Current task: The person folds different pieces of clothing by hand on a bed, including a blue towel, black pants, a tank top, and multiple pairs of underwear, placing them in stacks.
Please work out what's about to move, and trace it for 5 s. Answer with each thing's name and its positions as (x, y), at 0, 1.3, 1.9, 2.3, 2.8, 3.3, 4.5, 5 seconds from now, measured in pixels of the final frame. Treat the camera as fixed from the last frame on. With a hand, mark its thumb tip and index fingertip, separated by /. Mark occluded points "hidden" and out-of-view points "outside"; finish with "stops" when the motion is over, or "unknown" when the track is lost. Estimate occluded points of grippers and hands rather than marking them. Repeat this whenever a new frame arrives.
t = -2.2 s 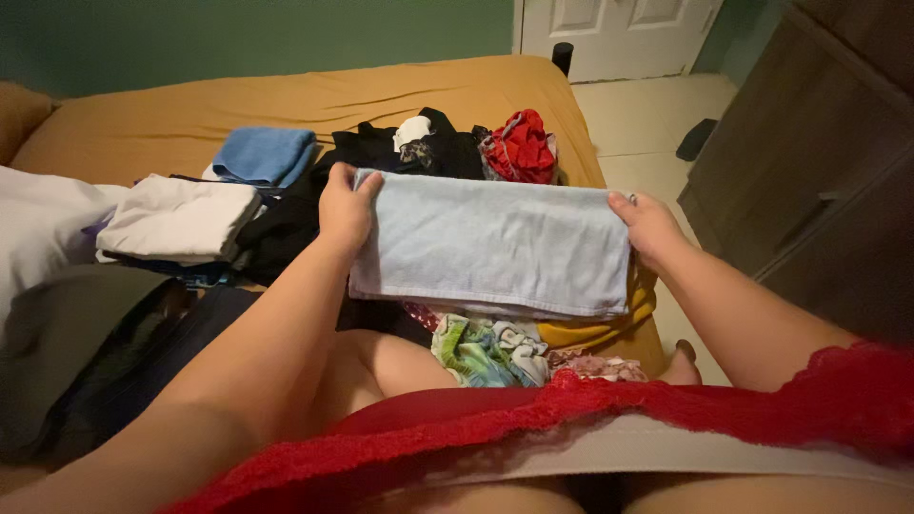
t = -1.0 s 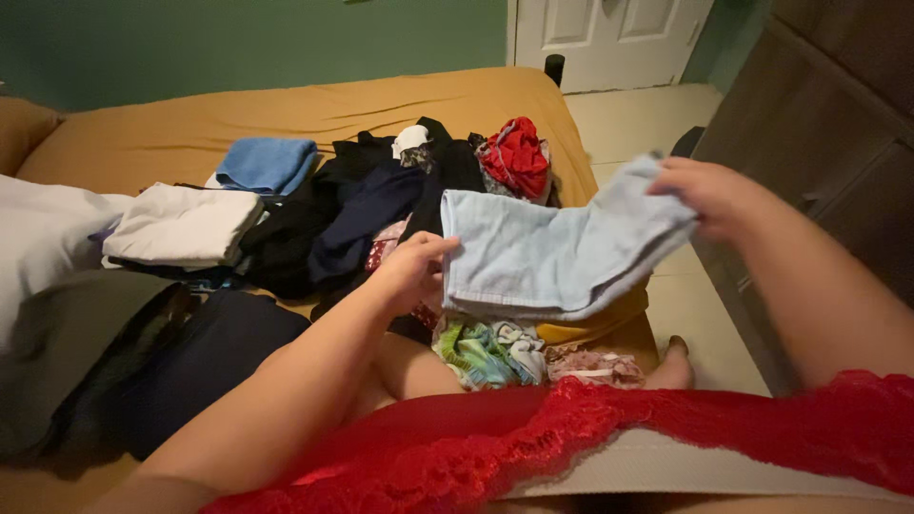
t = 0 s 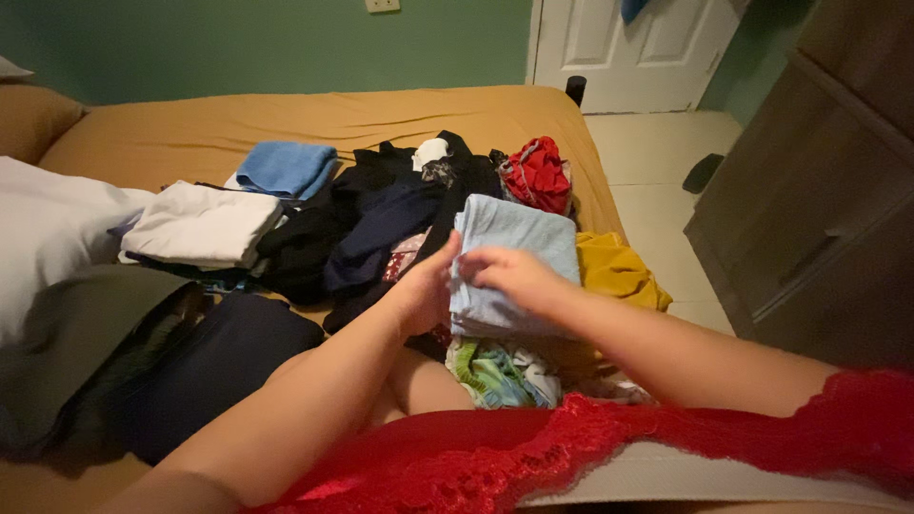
light blue towel: (517, 257) (491, 211) (380, 207) (326, 155) (276, 150) (275, 155) (265, 141) (265, 141)
black ribbed garment: (464, 186) (464, 186) (464, 186) (464, 186) (464, 186) (464, 186) (454, 223) (458, 246)
left hand: (455, 230)/(492, 255) (403, 200)/(445, 192) (331, 205)/(362, 200) (294, 158)/(312, 151) (258, 151)/(265, 151) (251, 151)/(235, 146) (455, 216)/(437, 210) (476, 226)/(468, 221)
right hand: (478, 273)/(463, 254) (539, 217)/(511, 213) (455, 220)/(441, 215) (431, 288)/(427, 240) (437, 297)/(433, 248) (435, 297)/(430, 247) (460, 273)/(459, 264) (458, 317)/(453, 316)

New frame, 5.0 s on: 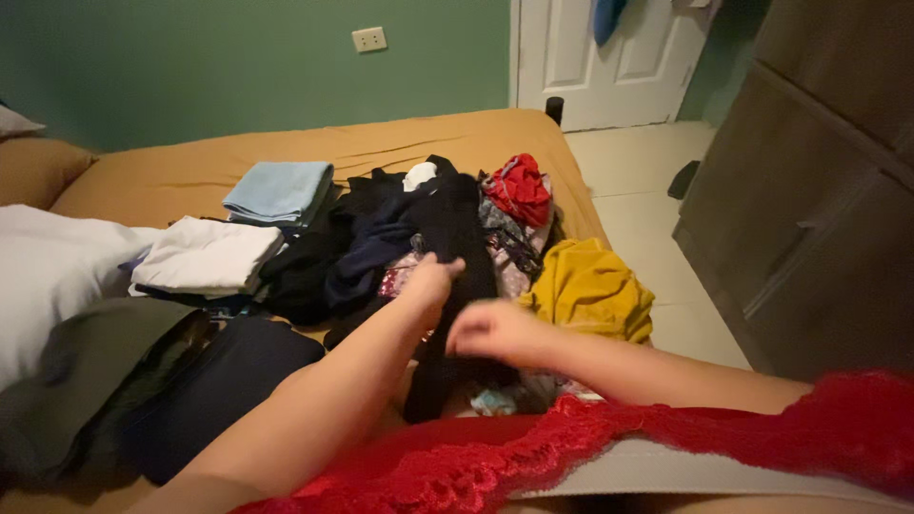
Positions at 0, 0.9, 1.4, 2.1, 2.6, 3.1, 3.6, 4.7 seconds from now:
black ribbed garment: (457, 278) (450, 218) (519, 264) (486, 182) (481, 247) (472, 264) (474, 269) (479, 282)
left hand: (473, 259)/(466, 255) (422, 105)/(480, 123) (474, 162)/(441, 89) (316, 125)/(328, 106) (307, 241)/(326, 209) (305, 212)/(307, 229) (296, 228)/(302, 233) (475, 302)/(467, 258)
right hand: (461, 345)/(456, 345) (569, 148)/(551, 173) (532, 155)/(507, 165) (665, 176)/(649, 158) (646, 217)/(625, 193) (657, 206)/(646, 204) (656, 231)/(642, 225) (535, 313)/(541, 282)

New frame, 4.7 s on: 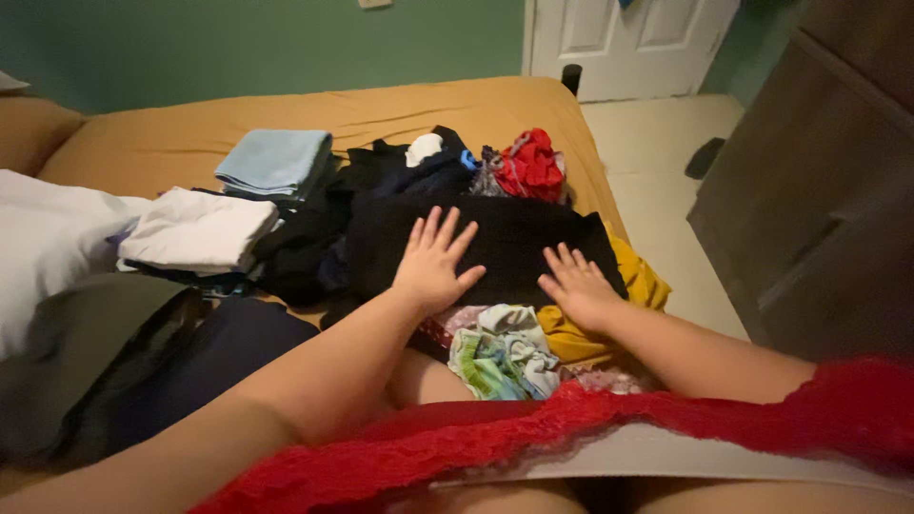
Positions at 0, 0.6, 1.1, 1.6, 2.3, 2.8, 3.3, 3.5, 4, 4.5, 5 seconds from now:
black ribbed garment: (486, 250) (486, 249) (520, 111) (504, 261) (509, 262) (507, 265) (509, 261) (511, 258) (501, 248) (503, 273) (520, 237)
left hand: (481, 271)/(473, 223) (373, 213)/(375, 234) (320, 55)/(319, 38) (373, 235)/(373, 236) (380, 205)/(363, 195) (388, 213)/(399, 241) (381, 214)/(412, 223) (386, 211)/(410, 221) (352, 196)/(355, 200) (385, 255)/(363, 245) (345, 166)/(354, 167)
right hand: (543, 283)/(550, 250) (602, 222)/(599, 227) (713, 145)/(709, 103) (644, 281)/(625, 284) (623, 273)/(643, 262) (585, 301)/(601, 303) (637, 264)/(644, 266) (647, 254)/(647, 254) (661, 224)/(663, 234) (621, 293)/(633, 283) (681, 173)/(669, 191)

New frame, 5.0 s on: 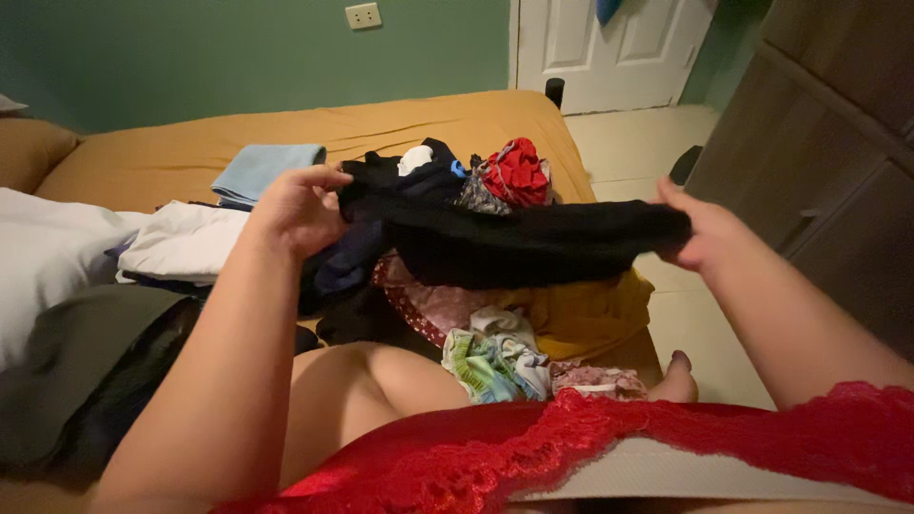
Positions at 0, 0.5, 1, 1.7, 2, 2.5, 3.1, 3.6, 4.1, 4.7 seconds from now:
black ribbed garment: (511, 240) (492, 255) (501, 217) (491, 263) (491, 273) (495, 276) (500, 265) (493, 262) (531, 277) (528, 284)
left hand: (344, 173)/(353, 174) (375, 225)/(367, 228) (325, 156)/(322, 150) (343, 270)/(361, 263) (345, 285)/(357, 276) (395, 195)/(377, 213) (382, 195)/(359, 190) (368, 223)/(357, 230) (387, 259)/(376, 249) (495, 298)/(493, 250)
right hand: (663, 178)/(652, 196) (606, 261)/(589, 240) (676, 176)/(670, 162) (633, 320)/(615, 301) (612, 335)/(612, 336) (604, 253)/(612, 265) (625, 232)/(643, 226) (627, 248)/(623, 251) (676, 254)/(679, 257) (563, 312)/(563, 272)

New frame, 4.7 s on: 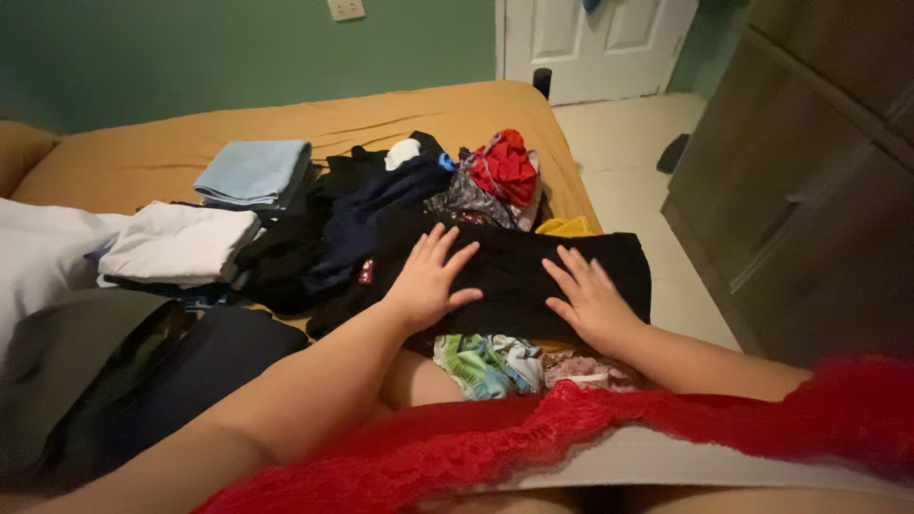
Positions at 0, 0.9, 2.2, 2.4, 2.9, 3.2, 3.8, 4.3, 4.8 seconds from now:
black ribbed garment: (514, 280) (514, 279) (517, 276) (482, 288) (442, 279) (443, 278) (456, 277) (459, 275) (477, 255)
left hand: (480, 296)/(476, 246) (466, 312)/(467, 295) (421, 207)/(471, 231) (448, 216)/(484, 237) (407, 249)/(398, 226) (393, 255)/(371, 234) (406, 227)/(389, 235) (407, 213)/(428, 226) (410, 197)/(414, 187)
right hand: (551, 308)/(550, 267) (567, 327)/(566, 315) (552, 234)/(524, 204) (494, 258)/(474, 224) (480, 308)/(464, 265) (484, 304)/(477, 267) (523, 230)/(511, 240) (518, 224)/(513, 223) (534, 196)/(512, 207)

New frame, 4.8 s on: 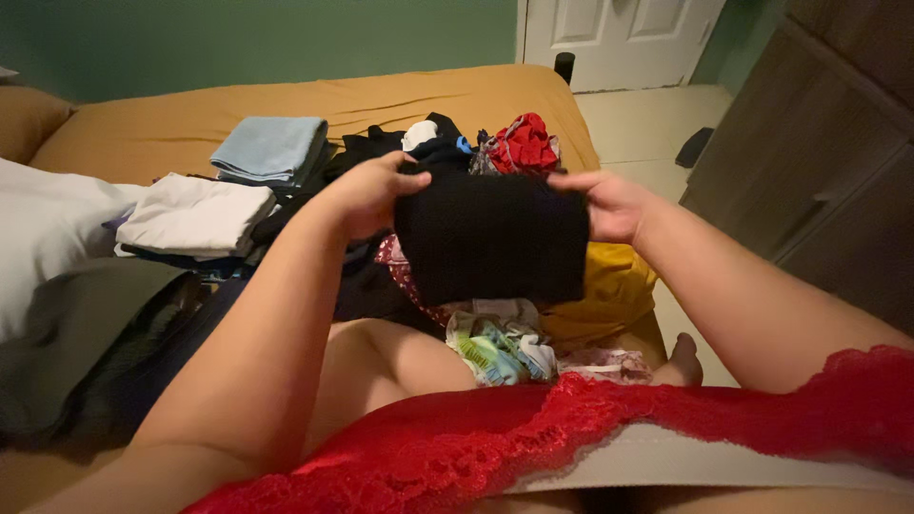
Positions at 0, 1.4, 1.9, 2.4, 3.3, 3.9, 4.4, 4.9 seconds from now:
black ribbed garment: (491, 237) (474, 227) (280, 281) (199, 377) (186, 372) stops
navy garment with blue trim: (436, 161) (436, 161) (436, 161) (436, 161) (436, 161) (436, 161) (436, 161) (403, 195)
left hand: (426, 176)/(429, 167) (418, 239)/(440, 233) (237, 315)/(254, 283) (204, 425)/(157, 424) (298, 335)/(271, 304) (267, 337)/(242, 306) (299, 331)/(268, 300) (382, 227)/(347, 190)
right hand: (551, 180)/(527, 191) (539, 214)/(516, 206) (362, 253)/(356, 243) (320, 320)/(311, 307) (325, 335)/(323, 328) (321, 326)/(328, 321) (386, 316)/(372, 302) (514, 329)/(501, 288)

